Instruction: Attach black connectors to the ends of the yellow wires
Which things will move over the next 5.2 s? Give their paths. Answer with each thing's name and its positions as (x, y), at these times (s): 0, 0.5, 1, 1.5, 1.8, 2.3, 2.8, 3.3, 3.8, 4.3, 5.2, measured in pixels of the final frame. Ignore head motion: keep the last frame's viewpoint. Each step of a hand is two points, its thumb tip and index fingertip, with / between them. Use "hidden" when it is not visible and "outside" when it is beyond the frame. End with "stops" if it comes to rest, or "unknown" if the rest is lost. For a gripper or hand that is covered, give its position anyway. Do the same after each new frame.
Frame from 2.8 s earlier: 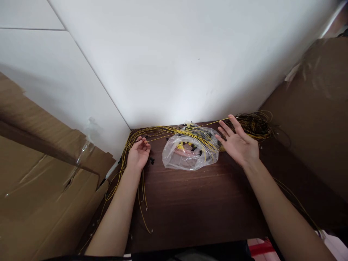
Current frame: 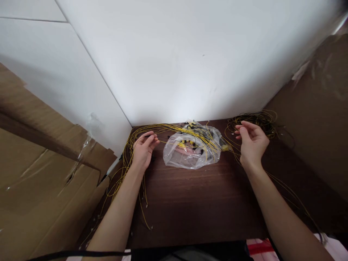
yellow and black wire pair: (152, 139) (159, 175) (164, 175) (160, 159) (161, 166) (157, 147) (158, 146) (159, 145) (159, 147) (159, 146) (157, 143)
left hand: (154, 136)/(153, 133) (188, 155)/(191, 151) (188, 155)/(188, 165) (175, 144)/(176, 157) (188, 154)/(185, 166) (172, 141)/(172, 156) (185, 151)/(183, 158) (182, 147)/(182, 153) (183, 148)/(183, 158) (186, 151)/(191, 153) (174, 143)/(179, 153)
right hand: (241, 127)/(242, 122) (191, 159)/(187, 156) (187, 162)/(186, 160) (191, 158)/(190, 157) (191, 159)/(188, 160) (191, 158)/(190, 158) (191, 158)/(190, 159) (193, 156)/(193, 158) (194, 155)/(194, 156) (193, 157)/(191, 159) (192, 158)/(192, 160)

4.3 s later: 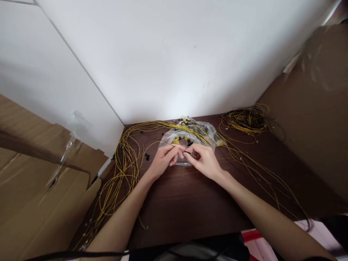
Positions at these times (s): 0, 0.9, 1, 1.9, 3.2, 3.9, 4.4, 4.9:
left hand: (180, 149)/(186, 150) (168, 140)/(173, 150) (168, 141)/(173, 150) (163, 137)/(168, 147) (179, 145)/(181, 158) (173, 141)/(176, 150) stops
right hand: (187, 154)/(185, 156) (186, 155)/(187, 157) (186, 155)/(187, 157) (188, 154)/(188, 156) (186, 155)/(186, 157) (187, 155)/(188, 158) (187, 155)/(190, 158) (187, 156)/(192, 159)

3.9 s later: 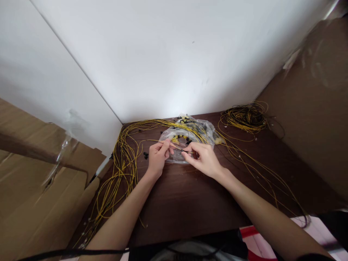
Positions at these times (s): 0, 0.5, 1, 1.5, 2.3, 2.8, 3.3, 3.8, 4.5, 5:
left hand: (171, 140)/(174, 149) (170, 139)/(174, 148) (171, 141)/(174, 151) (181, 146)/(176, 163) (181, 147)/(180, 163) (181, 146)/(180, 163) (176, 142)/(172, 161) (178, 143)/(174, 162) (176, 142)/(179, 164) (175, 148)/(159, 196)
right hand: (185, 154)/(187, 156) (185, 154)/(188, 156) (186, 154)/(190, 157) (183, 156)/(183, 156) (182, 156)/(185, 160) (183, 156)/(185, 159) (182, 157)/(183, 156) (183, 155)/(183, 156) (185, 153)/(186, 154) (186, 149)/(181, 148)

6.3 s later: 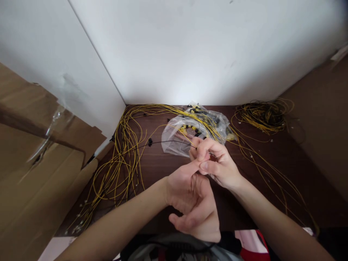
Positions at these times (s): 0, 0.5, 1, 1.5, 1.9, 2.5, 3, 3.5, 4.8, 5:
yellow and black wire pair: (163, 134) (164, 128) (164, 130) (164, 131) (164, 135) (165, 146) (165, 147) (166, 141) stops
left hand: (205, 159)/(191, 206) (210, 151)/(195, 205) (202, 150)/(203, 206) (201, 152)/(199, 207) (202, 157)/(202, 213) (207, 154)/(209, 224) (207, 152)/(214, 219) (206, 156)/(208, 213) (202, 152)/(211, 221) (202, 150)/(212, 228)
right hand: (199, 166)/(202, 162) (197, 162)/(197, 155) (200, 155)/(195, 155) (202, 165)/(195, 156) (197, 165)/(199, 160) (199, 166)/(204, 163) (200, 164)/(207, 166) (206, 156)/(202, 159) (201, 163)/(196, 154) (201, 163)/(196, 154)

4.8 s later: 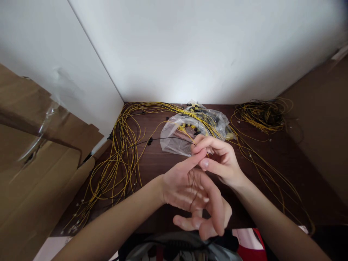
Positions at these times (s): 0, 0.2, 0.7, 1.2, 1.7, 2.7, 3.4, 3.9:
yellow and black wire pair: (162, 138) (162, 138) (162, 138) (162, 137) (162, 140) (163, 126) (160, 122) (157, 122)
small black connector: hidden hidden hidden hidden hidden (203, 137) (193, 138) (191, 142)
left hand: (200, 151)/(209, 222) (201, 149)/(210, 229) (199, 150)/(210, 227) (200, 149)/(212, 226) (202, 151)/(214, 219) (190, 134)/(188, 146) (193, 135)/(194, 142) (188, 134)/(189, 135)
right hand: (200, 162)/(194, 154) (199, 162)/(194, 153) (203, 160)/(194, 153) (198, 166)/(194, 153) (196, 156)/(195, 155) (207, 130)/(197, 135) (195, 141)/(195, 136) (188, 146)/(189, 140)

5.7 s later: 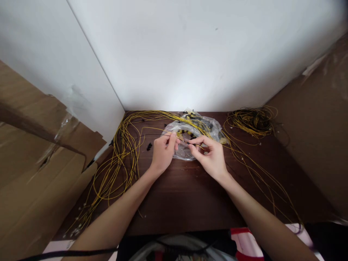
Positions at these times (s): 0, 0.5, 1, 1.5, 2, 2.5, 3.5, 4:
yellow and black wire pair: (155, 128) (155, 128) (159, 127) (159, 129) (157, 124) (156, 124) (160, 138) (157, 141)
left hand: (176, 134)/(180, 145) (176, 132)/(178, 144) (188, 141)/(189, 144) (186, 144)/(186, 150) (175, 134)/(173, 138) (174, 133)/(172, 137) (188, 142)/(188, 140) (179, 135)/(178, 135)

